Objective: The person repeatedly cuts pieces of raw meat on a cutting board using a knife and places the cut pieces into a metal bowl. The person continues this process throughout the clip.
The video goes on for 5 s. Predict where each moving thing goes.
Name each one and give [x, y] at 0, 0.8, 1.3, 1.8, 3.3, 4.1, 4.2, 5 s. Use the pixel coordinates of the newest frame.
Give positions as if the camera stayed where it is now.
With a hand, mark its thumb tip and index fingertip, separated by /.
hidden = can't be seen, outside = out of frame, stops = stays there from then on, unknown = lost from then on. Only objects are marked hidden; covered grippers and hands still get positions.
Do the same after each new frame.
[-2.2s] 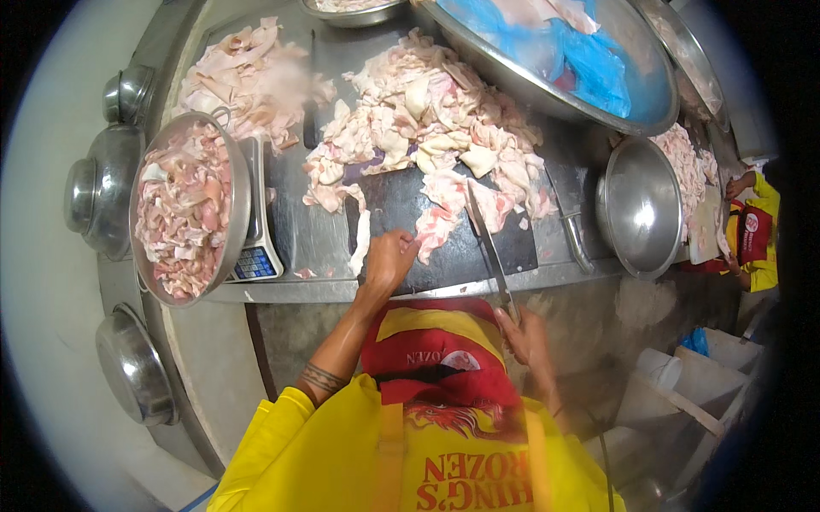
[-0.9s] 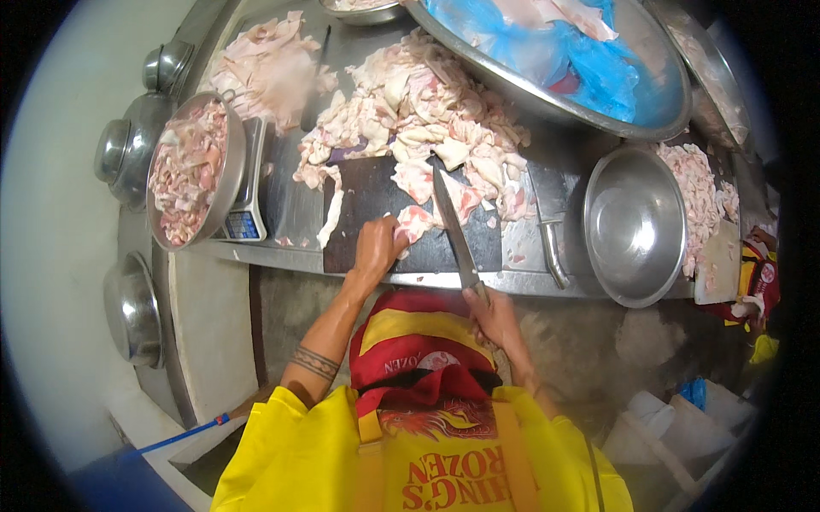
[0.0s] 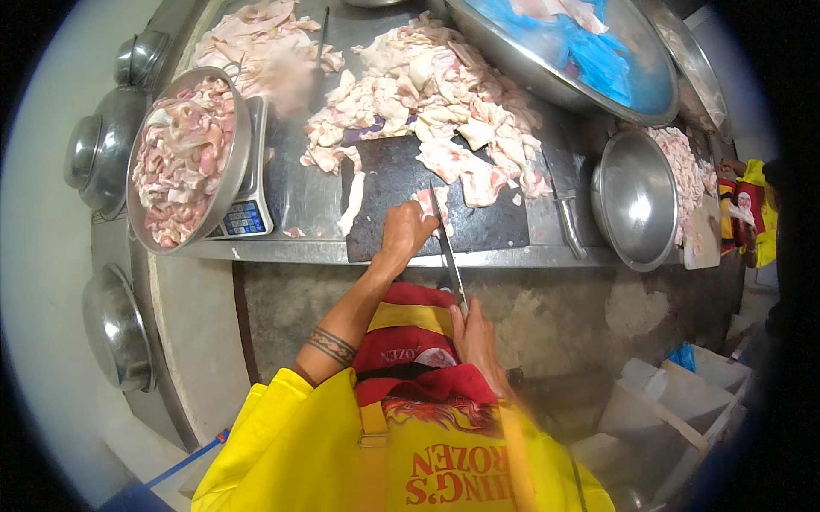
large kitchen knife: [450, 253] [454, 258] [444, 248] [442, 252] [432, 251] [416, 241] [420, 244] [495, 218]
small pink meat trimming: hidden hidden hidden hidden [392, 228] [398, 230] [399, 229] [154, 136]
left hand: [434, 218]/[420, 219] [416, 223]/[408, 223] [412, 220]/[404, 221] [409, 223]/[399, 224] [391, 228]/[385, 229] [401, 233]/[393, 234] [400, 232]/[392, 233] [172, 143]/[168, 129]
right hand: [454, 309]/[465, 302] [468, 315]/[472, 308] [464, 294]/[471, 285] [471, 296]/[479, 293] [468, 298]/[483, 291] [444, 291]/[461, 289] [448, 297]/[465, 295] [500, 275]/[505, 270]

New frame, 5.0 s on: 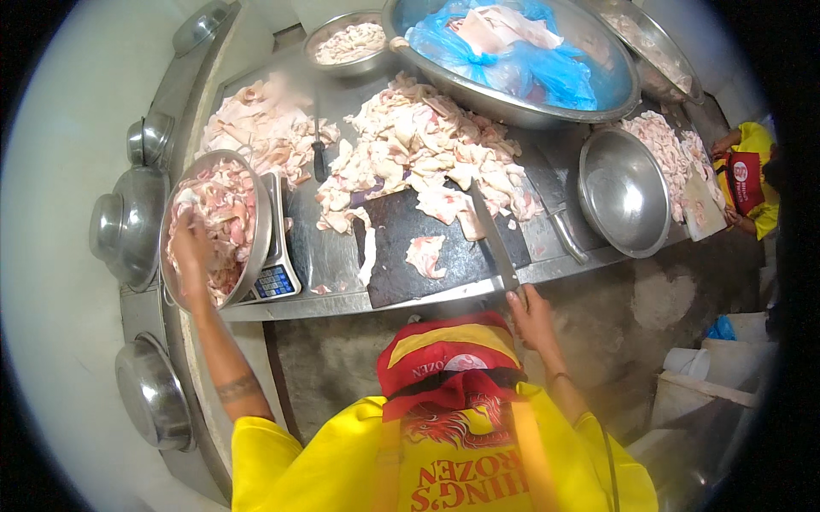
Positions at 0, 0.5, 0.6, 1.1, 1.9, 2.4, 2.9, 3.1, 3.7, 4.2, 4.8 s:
large kitchen knife: [496, 246] [524, 223] [523, 220] [520, 210] [474, 246] [449, 256] [472, 277] [488, 275] [480, 266] [473, 255] [472, 251]
broad fatty meat piece with red patch: [469, 220] [469, 220] [469, 220] [468, 220] [454, 229] [452, 231] [458, 231] [458, 231] [472, 251] [467, 246] [437, 234]
flat pale fat piece: hidden hidden hidden hidden hidden hidden [374, 215] [371, 213] [360, 205] stops
left hand: [202, 218]/[197, 206] [415, 267]/[429, 254] [421, 269]/[422, 258] [451, 202]/[433, 181] [443, 248]/[428, 248] [438, 260]/[429, 261] [376, 221]/[371, 223] [396, 212]/[385, 189] [457, 250]/[450, 247] [449, 241]/[442, 236] [416, 233]/[407, 231]
right hand: [510, 295]/[514, 291] [535, 267]/[533, 271] [536, 263]/[534, 266] [539, 252]/[537, 246] [507, 274]/[506, 267] [482, 292]/[485, 287] [502, 317]/[510, 315] [510, 316]/[517, 315] [494, 311]/[500, 312] [499, 298]/[504, 298] [506, 288]/[509, 285]

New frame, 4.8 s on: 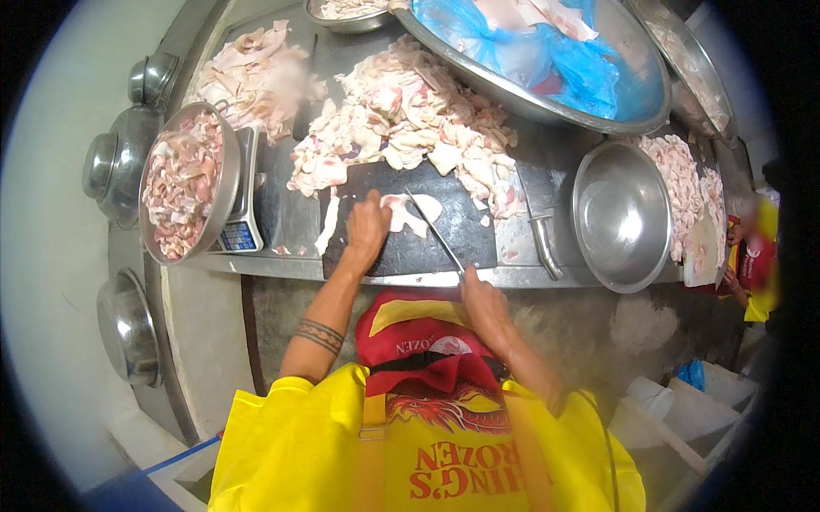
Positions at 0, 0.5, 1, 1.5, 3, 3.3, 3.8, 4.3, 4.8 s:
large kitchen knife: [439, 238] [417, 222] [453, 248] [423, 236] [441, 253] [435, 250] [459, 248] [397, 210] [395, 197]
broad fatty meat piece with red patch: [407, 212] [399, 209] [391, 217] [414, 211] [418, 218] [410, 209] [361, 184] [396, 204] [398, 200]
left hand: [386, 208]/[377, 205] [379, 215]/[368, 214] [375, 208]/[372, 216] [403, 219]/[392, 219] [413, 214]/[395, 212] [412, 210]/[393, 208] [366, 181]/[362, 185] [391, 206]/[378, 211] [395, 202]/[386, 206]
right hand: [467, 285]/[471, 282] [446, 262]/[451, 258] [477, 279]/[482, 272] [452, 280]/[460, 277] [461, 291]/[469, 290] [456, 286]/[460, 283] [481, 278]/[489, 278] [423, 251]/[432, 251] [419, 238]/[428, 240]

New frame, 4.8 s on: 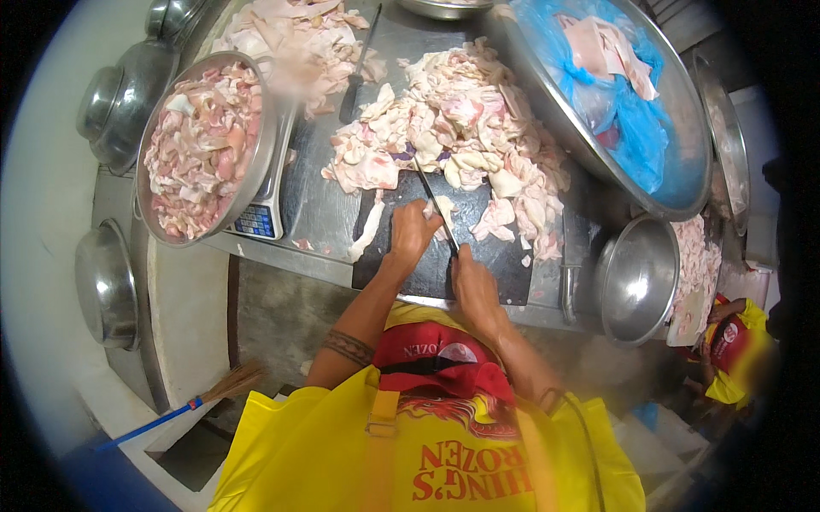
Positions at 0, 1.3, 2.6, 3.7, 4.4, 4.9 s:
large kitchen knife: [439, 212] [508, 221] [466, 241] [482, 253] [484, 260] [477, 249]
flat pale fat piece: [378, 172] [388, 155] [471, 220] [478, 216] stops
lumpy pale pink meat piece: [343, 174] [343, 174] [343, 174] [351, 186] [429, 246] [432, 249]
left hand: [438, 217]/[426, 217] [398, 159]/[384, 133] [446, 226]/[437, 219] [349, 186]/[337, 169] [408, 254]/[395, 230] [429, 218]/[417, 218]
right hand: [457, 262]/[464, 264] [509, 266]/[512, 265] [479, 287]/[485, 286] [498, 296]/[501, 294] [495, 303]/[497, 302] [487, 291]/[489, 286]

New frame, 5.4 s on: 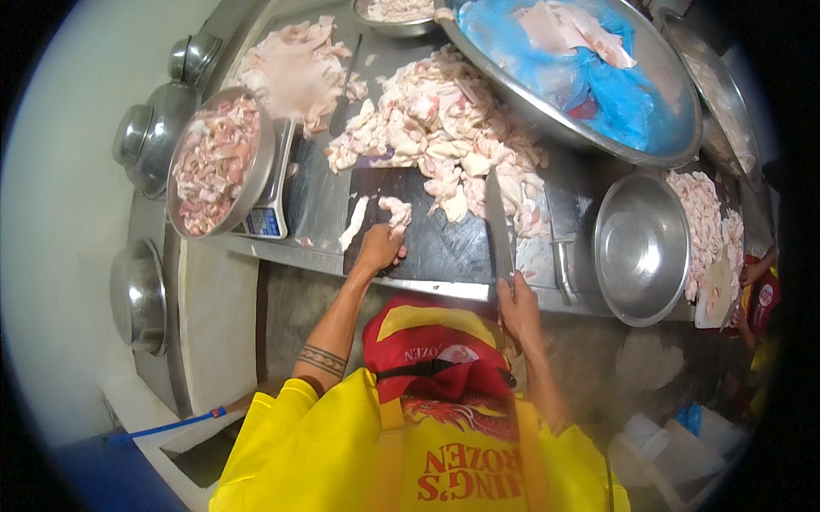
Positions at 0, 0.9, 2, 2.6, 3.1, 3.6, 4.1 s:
large kitchen knife: [500, 234] [424, 254] [403, 251] [438, 263] [454, 250] [487, 237] [472, 250]
lumpy pale pink meat piece: [397, 215] [404, 211] [399, 218] [399, 218] [399, 218] [411, 231] [352, 154]
left hand: [401, 231]/[402, 243] [399, 237]/[392, 242] [394, 247]/[387, 254] [283, 193]/[296, 199] [351, 219]/[348, 206] [393, 222]/[415, 210] [360, 154]/[358, 151]
right hand: [497, 280]/[499, 280] [465, 289]/[466, 283] [447, 281]/[446, 276] [473, 296]/[481, 291] [474, 289]/[478, 289] [498, 283]/[500, 282] [494, 293]/[497, 292]

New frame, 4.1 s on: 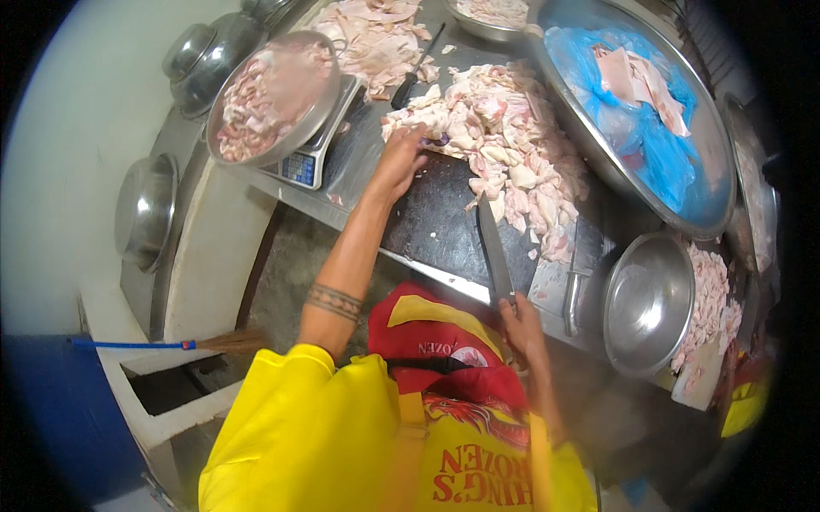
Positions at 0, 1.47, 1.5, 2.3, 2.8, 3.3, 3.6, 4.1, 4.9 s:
large kitchen knife: [495, 256] [429, 301] [432, 304] [533, 354] [495, 296] [515, 258] [522, 249] [522, 244] [536, 254]
small pink and white meat chunk: hidden hidden hidden hidden hidden [395, 135] [380, 167] [469, 161] [499, 211]
left hand: [420, 131]/[417, 128] [393, 361]/[406, 346] [387, 371]/[402, 358] [538, 240]/[535, 192] [511, 103]/[504, 93] [394, 145]/[384, 134] [386, 151]/[376, 160] [459, 153]/[463, 143] [502, 216]/[493, 207]
right hand: [504, 302]/[505, 303] [428, 336]/[434, 340] [430, 344]/[435, 349] [510, 391]/[507, 391] [516, 343]/[521, 342] [532, 301]/[537, 305] [539, 291]/[546, 297] [539, 286]/[545, 293] [545, 299]/[545, 299]

